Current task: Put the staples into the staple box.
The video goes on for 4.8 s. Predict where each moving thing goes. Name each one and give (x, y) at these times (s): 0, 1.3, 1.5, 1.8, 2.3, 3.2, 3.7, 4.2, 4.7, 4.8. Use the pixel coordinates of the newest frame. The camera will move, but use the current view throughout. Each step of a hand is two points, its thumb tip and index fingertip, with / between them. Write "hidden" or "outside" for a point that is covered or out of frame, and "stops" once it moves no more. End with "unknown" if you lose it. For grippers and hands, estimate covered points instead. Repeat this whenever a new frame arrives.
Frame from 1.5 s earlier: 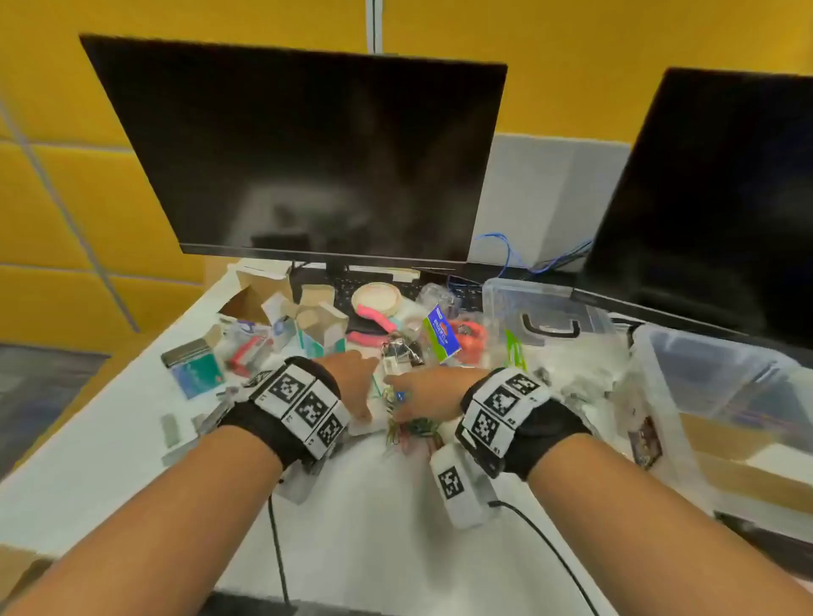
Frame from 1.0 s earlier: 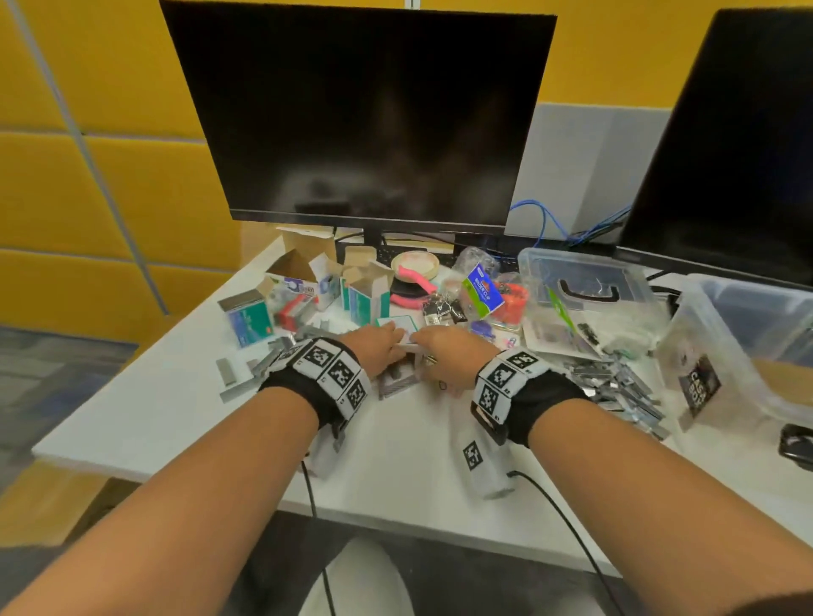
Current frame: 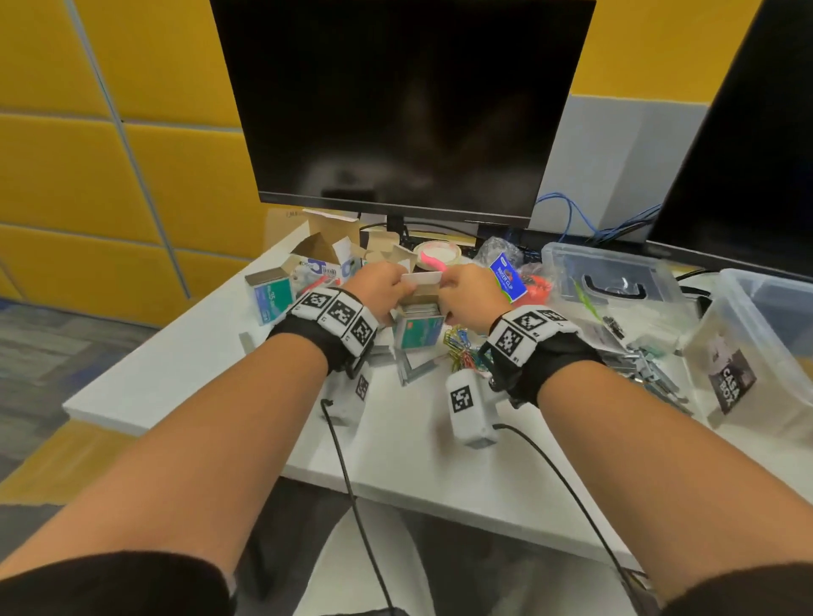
green staple box: (419, 325) (425, 307) (415, 302) stops
silver staple strip: (401, 368) (401, 368) (404, 363) (398, 343) (397, 317) (402, 278) (409, 268) (420, 272) (420, 282) (421, 284)
left hand: (414, 281)/(409, 294) (418, 369)/(399, 347) (419, 365)/(399, 344) (414, 366)/(398, 333) (391, 327)/(389, 303) (402, 276)/(387, 274) (396, 259)/(399, 263) (405, 266)/(406, 267) (406, 287)/(405, 274) (404, 295)/(404, 277)
right hand: (446, 291)/(435, 292) (446, 276)/(447, 299) (436, 320)/(442, 336) (415, 357)/(417, 360) (389, 326)/(394, 331) (410, 282)/(407, 273) (415, 276)/(413, 267) (429, 278)/(427, 268) (439, 268)/(429, 264) (438, 267)/(427, 267)

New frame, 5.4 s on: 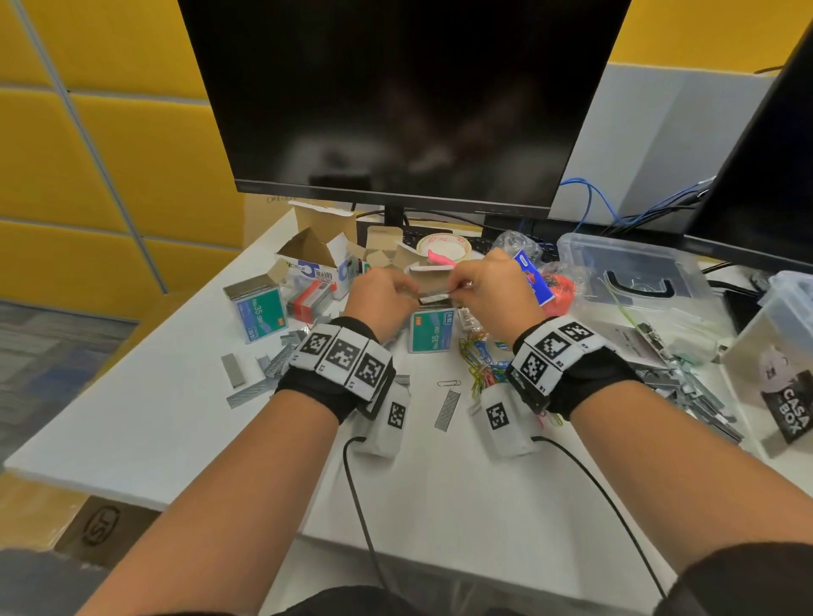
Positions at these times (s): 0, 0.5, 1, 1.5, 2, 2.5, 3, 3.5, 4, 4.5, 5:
silver staple strip: (401, 381) (401, 381) (401, 381) (401, 381) (401, 381) (395, 373) (413, 343) (425, 314) (424, 274) (432, 299) hidden
left hand: (415, 297)/(418, 282) (418, 296)/(423, 285) (417, 300)/(423, 296) (379, 323)/(393, 298) (380, 390)/(384, 364) (382, 399)/(378, 376) (398, 343)/(399, 335) (413, 307)/(417, 300) (414, 286)/(412, 271) (427, 326)/(424, 285) (429, 344)/(435, 301)
right hand: (452, 288)/(446, 286) (448, 291)/(442, 288) (446, 293)/(436, 295) (412, 379)/(405, 364) (394, 385)/(392, 362) (410, 373)/(409, 375) (429, 349)/(422, 349) (432, 324)/(425, 324) (434, 287)/(433, 279) (444, 301)/(439, 301) (446, 299)/(444, 300)

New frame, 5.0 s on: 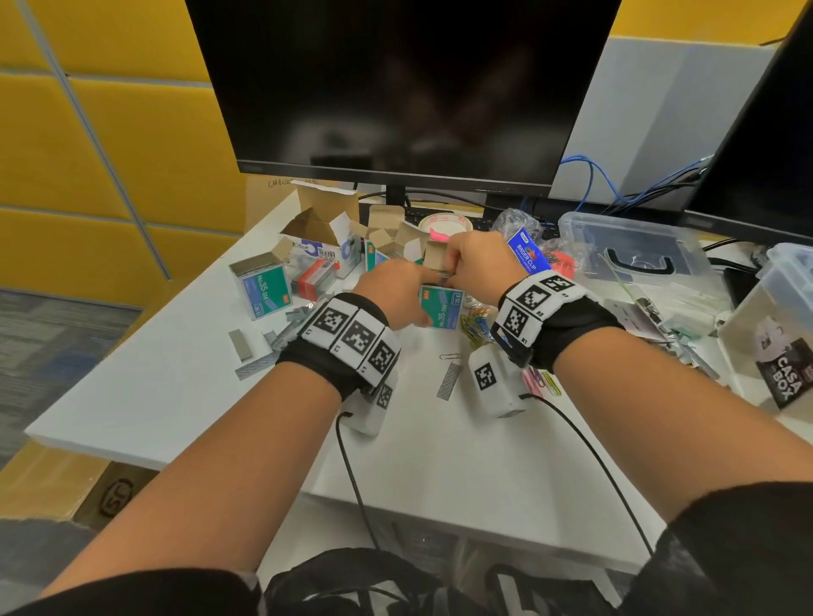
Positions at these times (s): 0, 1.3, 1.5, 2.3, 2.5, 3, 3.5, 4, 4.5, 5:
silver staple strip: (448, 381) (441, 378) (439, 377) (393, 306) (375, 312) (373, 304) (370, 297) (401, 291) (415, 282) (418, 262)
silver staple strip: hidden hidden hidden hidden hidden (365, 343) (410, 276) (404, 293) (417, 283) (420, 264)
left hand: (431, 319)/(437, 277) (429, 332)/(431, 279) (429, 332)/(432, 283) (393, 292)/(389, 296) (368, 308)/(368, 304) (346, 293)/(347, 302) (358, 295)/(361, 293) (385, 295)/(386, 282) (397, 283)/(401, 267) (402, 264)/(408, 246)
right hand: (448, 275)/(446, 276) (451, 379)/(441, 367) (450, 378)/(441, 365) (399, 317)/(400, 311) (376, 322)/(379, 294) (379, 341)/(377, 335) (423, 284)/(422, 271) (422, 301)/(416, 277) (436, 288)/(428, 266) (437, 264)/(430, 253)

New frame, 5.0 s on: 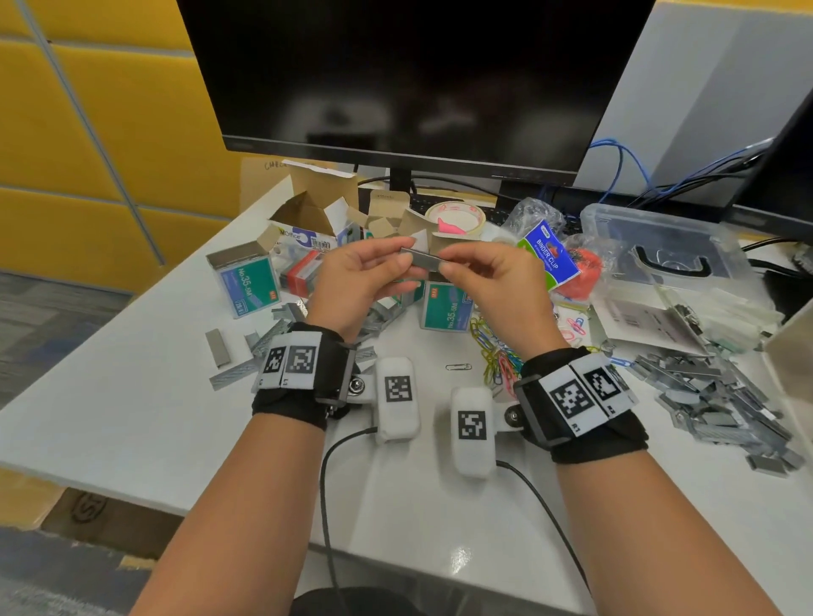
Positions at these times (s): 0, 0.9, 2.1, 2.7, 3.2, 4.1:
silver staple strip: (424, 258) (449, 272) (449, 271) hidden hidden hidden
silver staple strip: (426, 260) (451, 274) (450, 273) hidden hidden hidden
silver staple strip: hidden (379, 370) (379, 370) (404, 337) (427, 307) (453, 259)
left hand: (405, 260)/(413, 238) (434, 288)/(444, 268) (421, 285)/(434, 256) (399, 376)/(401, 330) (410, 277)/(411, 273) (378, 317)/(394, 285)
right hand: (446, 261)/(439, 247) (468, 270)/(461, 269) (475, 254)/(468, 263) (473, 254)/(469, 263) (468, 256)/(463, 251) (460, 267)/(458, 248)

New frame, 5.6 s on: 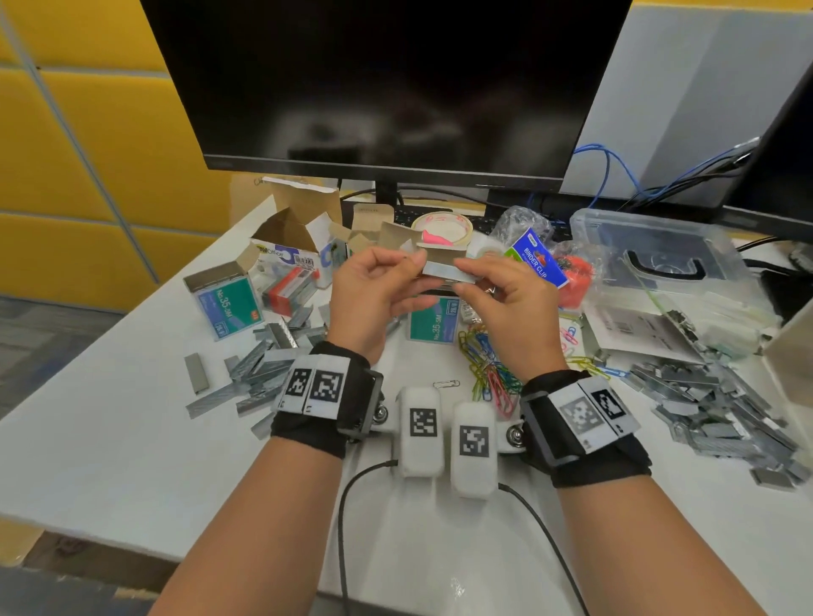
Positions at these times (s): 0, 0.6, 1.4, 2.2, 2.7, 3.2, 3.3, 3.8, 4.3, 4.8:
silver staple strip: (446, 271) (433, 263) (437, 271) (429, 282) (428, 283) hidden hidden hidden hidden hidden
silver staple strip: (443, 273) (432, 266) (436, 273) (428, 285) (428, 286) hidden hidden hidden hidden hidden
silver staple strip: hidden hidden hidden hidden hidden (381, 331) (381, 331) (381, 331) (378, 271) (422, 284)
left hand: (420, 255)/(414, 257) (414, 259)/(417, 247) (414, 264)/(414, 246) (400, 280)/(408, 248) (405, 288)/(407, 253) (346, 281)/(359, 272) (364, 304)/(367, 302) (380, 338)/(360, 325) (374, 261)/(381, 256) (402, 288)/(399, 275)
right hand: (458, 282)/(457, 257) (450, 274)/(442, 247) (458, 270)/(452, 254) (454, 281)/(445, 273) (455, 289)/(441, 288) (458, 292)/(438, 292) (458, 291)/(438, 290) (457, 294)/(438, 291) (467, 263)/(456, 241) (451, 277)/(444, 270)

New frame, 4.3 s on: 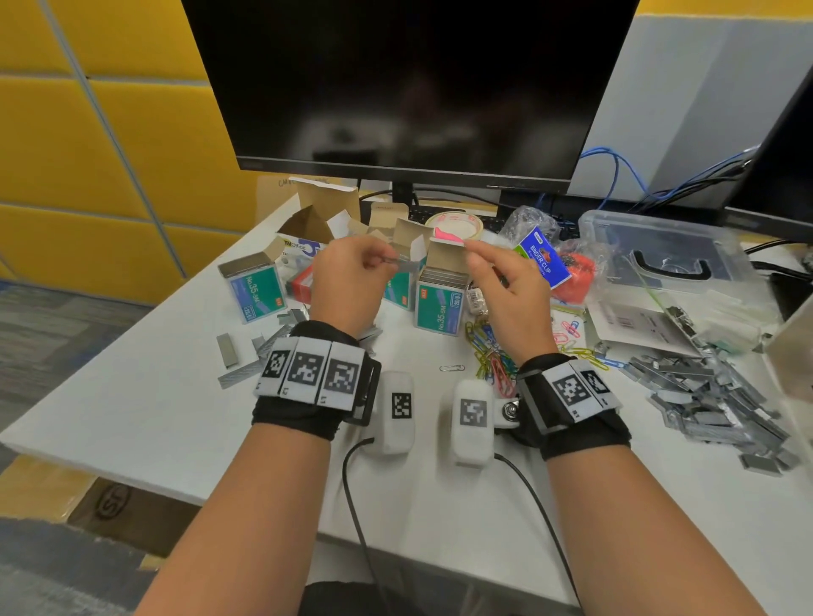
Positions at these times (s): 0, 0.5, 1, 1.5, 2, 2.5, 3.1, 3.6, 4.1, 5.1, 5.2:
silver staple strip: (391, 260) (431, 273) (477, 260) (486, 243) (462, 261) (451, 265) (446, 255) (445, 276) stops
silver staple strip: hidden (367, 337) (370, 334) (395, 241) (443, 260) (444, 263) (442, 255) (443, 276) stops
left hand: (388, 253)/(394, 248) (412, 277)/(410, 265) (374, 344)/(360, 329) (385, 239)/(387, 239) (425, 260)/(431, 254) (444, 260)/(441, 257) (414, 239)/(423, 245) (421, 275)/(420, 265) (419, 283)/(419, 266) (410, 274)/(416, 266) (409, 272)/(418, 266)
right hand: (473, 256)/(463, 236) (458, 268)/(451, 261) (480, 258)/(476, 252) (489, 257)/(483, 248) (487, 258)/(485, 244) (471, 262)/(468, 251) (470, 263)/(468, 245) (472, 268)/(464, 255) (475, 267)/(466, 257) (465, 280)/(460, 272) (464, 280)/(458, 271)

